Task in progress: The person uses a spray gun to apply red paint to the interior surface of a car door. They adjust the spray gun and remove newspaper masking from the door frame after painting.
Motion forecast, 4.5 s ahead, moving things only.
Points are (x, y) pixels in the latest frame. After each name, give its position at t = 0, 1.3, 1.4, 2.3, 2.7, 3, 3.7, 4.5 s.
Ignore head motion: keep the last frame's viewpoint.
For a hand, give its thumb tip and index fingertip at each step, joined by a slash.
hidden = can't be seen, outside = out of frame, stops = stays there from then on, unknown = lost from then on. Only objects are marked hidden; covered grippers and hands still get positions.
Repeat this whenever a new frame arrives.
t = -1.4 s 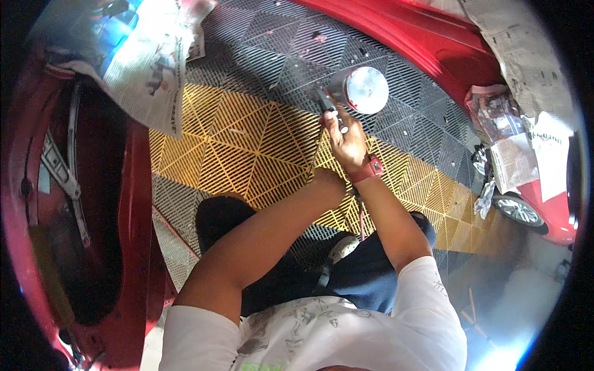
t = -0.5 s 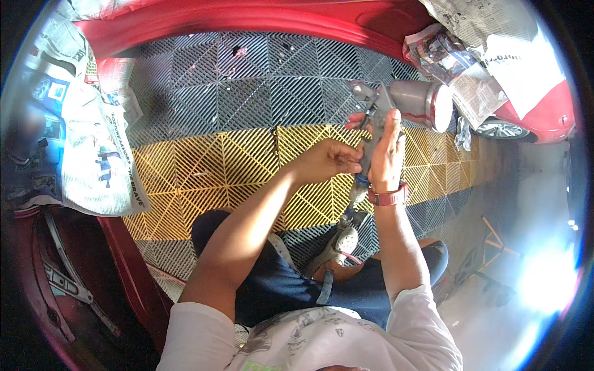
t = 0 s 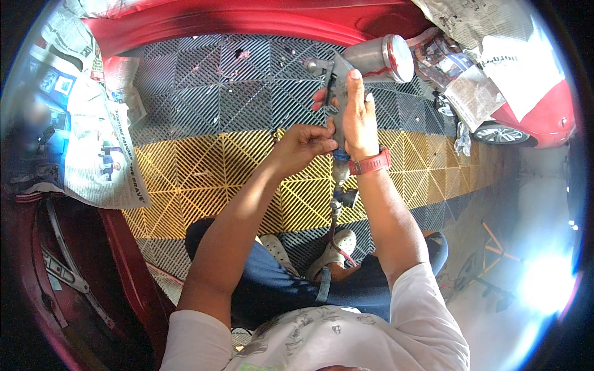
silver paint spray gun with cup and air hose: (351, 74) (387, 59) (410, 66) (426, 13) outside outside (360, 8) (217, 45)
left hand: (333, 147)/(337, 143) (329, 164)/(325, 152) (329, 163)/(324, 149) (339, 165)/(333, 154) (327, 158)/(327, 150) (308, 147)/(308, 142) (311, 141)/(303, 130) (241, 141)/(239, 138)
right hand: (356, 71)/(326, 87) (395, 58)/(364, 67) (416, 65)/(388, 69) outside/(395, 26) outside outside outside/(339, 13) (199, 69)/(208, 60)

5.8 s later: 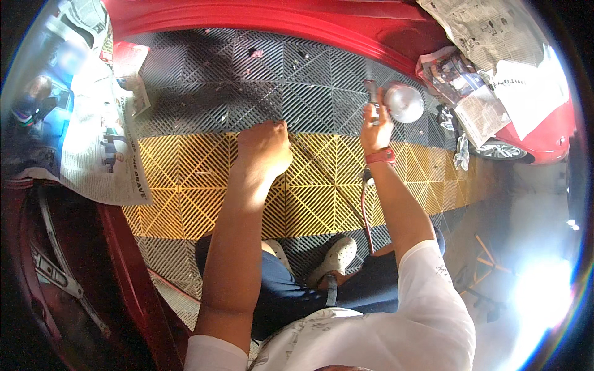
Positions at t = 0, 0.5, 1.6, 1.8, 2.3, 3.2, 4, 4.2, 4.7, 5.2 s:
silver paint spray gun with cup and air hose: (388, 100) (240, 64) (245, 108) (174, 87) (129, 60) (271, 36) (149, 18) (184, 12) (297, 16) outside
left hand: (282, 144)/(275, 134) (244, 127)/(231, 123) (253, 112)/(252, 109) (178, 91)/(190, 88) (136, 66)/(132, 81) (353, 142)/(301, 91) (324, 122)/(286, 86) (338, 111)/(306, 69) (380, 120)/(352, 76) (345, 100)/(308, 55)
right hand: (369, 105)/(381, 88) (222, 80)/(235, 75) (370, 170)/(370, 120) (375, 181)/(374, 124) (359, 188)/(358, 133) (244, 60)/(249, 41) (126, 34)/(130, 39) (158, 29)/(160, 33) (271, 27)/(263, 36) (128, 14)/(130, 25)

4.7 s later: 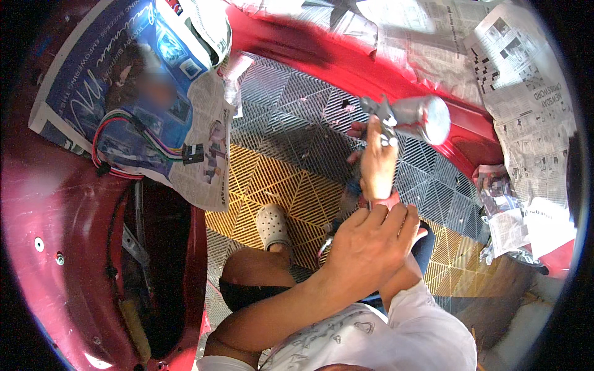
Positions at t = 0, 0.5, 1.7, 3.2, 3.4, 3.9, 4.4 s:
silver paint spray gun with cup and air hose: (394, 115) (276, 36) (435, 117) (265, 16) (278, 8) (277, 4) (260, 31)
left hand: (415, 239)/(411, 207) (397, 233)/(391, 203) (433, 218)/(428, 201) (398, 231)/(394, 196) (409, 221)/(396, 196) (409, 230)/(401, 199) (409, 250)/(403, 217)
right hand: (372, 119)/(363, 120) (250, 42)/(248, 50) (420, 114)/(406, 115) (253, 18)/(245, 39) (261, 11)/(255, 25) (268, 4)/(256, 30) (246, 35)/(242, 46)

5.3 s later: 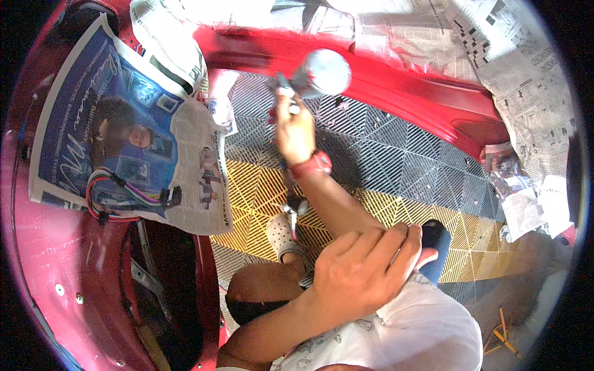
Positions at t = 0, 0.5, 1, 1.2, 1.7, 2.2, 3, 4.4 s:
silver paint spray gun with cup and air hose: (302, 83) (456, 174) (430, 153) (441, 161) (491, 211) (483, 181) (495, 171) (505, 135)
left hand: (424, 255)/(416, 227) (406, 215)/(398, 211) (390, 219)/(392, 216) (403, 217)/(398, 217) (444, 237)/(448, 230) (402, 215)/(402, 208) (411, 223)/(409, 216) (430, 215)/(430, 209)
right hand: (282, 93)/(281, 98) (449, 172)/(428, 173) (436, 164)/(407, 161) (445, 170)/(420, 171) (492, 212)/(473, 212) (484, 191)/(462, 182) (498, 179)/(474, 169) (505, 131)/(482, 137)

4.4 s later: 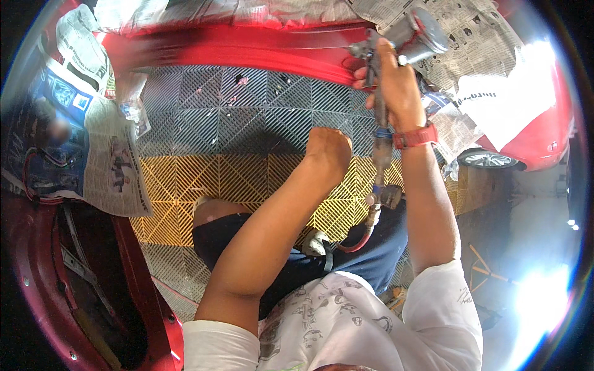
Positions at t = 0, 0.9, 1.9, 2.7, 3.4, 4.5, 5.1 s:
silver paint spray gun with cup and air hose: (386, 46) (372, 35) (159, 15) (231, 18) (423, 67) (144, 49) (288, 86)
left hand: (337, 153)/(336, 149) (299, 131)/(291, 121) (264, 152)/(235, 121) (326, 137)/(291, 123) (394, 148)/(375, 137) (277, 183)/(247, 147) (358, 191)/(337, 173)
right hand: (380, 40)/(363, 58) (365, 27)/(348, 43) (144, 20)/(145, 43) (219, 19)/(214, 44) (421, 65)/(399, 73) (128, 58)/(131, 70) (272, 95)/(265, 105)

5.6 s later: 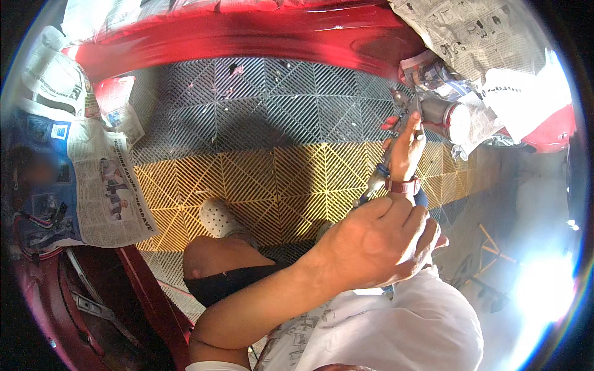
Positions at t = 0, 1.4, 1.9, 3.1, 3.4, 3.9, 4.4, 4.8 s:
silver paint spray gun with cup and air hose: (423, 109) (121, 109) (246, 107) (303, 114) (199, 112) (150, 106) (320, 103) (407, 135)
left hand: (424, 238)/(422, 219) (238, 248)/(229, 217) (333, 264)/(329, 248) (357, 273)/(352, 263) (304, 271)/(294, 233) (276, 272)/(265, 223) (335, 249)/(337, 218) (357, 213)/(363, 188)
right hand: (416, 112)/(399, 114) (123, 128)/(127, 116) (228, 132)/(228, 107) (302, 122)/(302, 111) (207, 117)/(202, 110) (167, 116)/(163, 106) (317, 120)/(315, 109) (386, 136)/(394, 132)

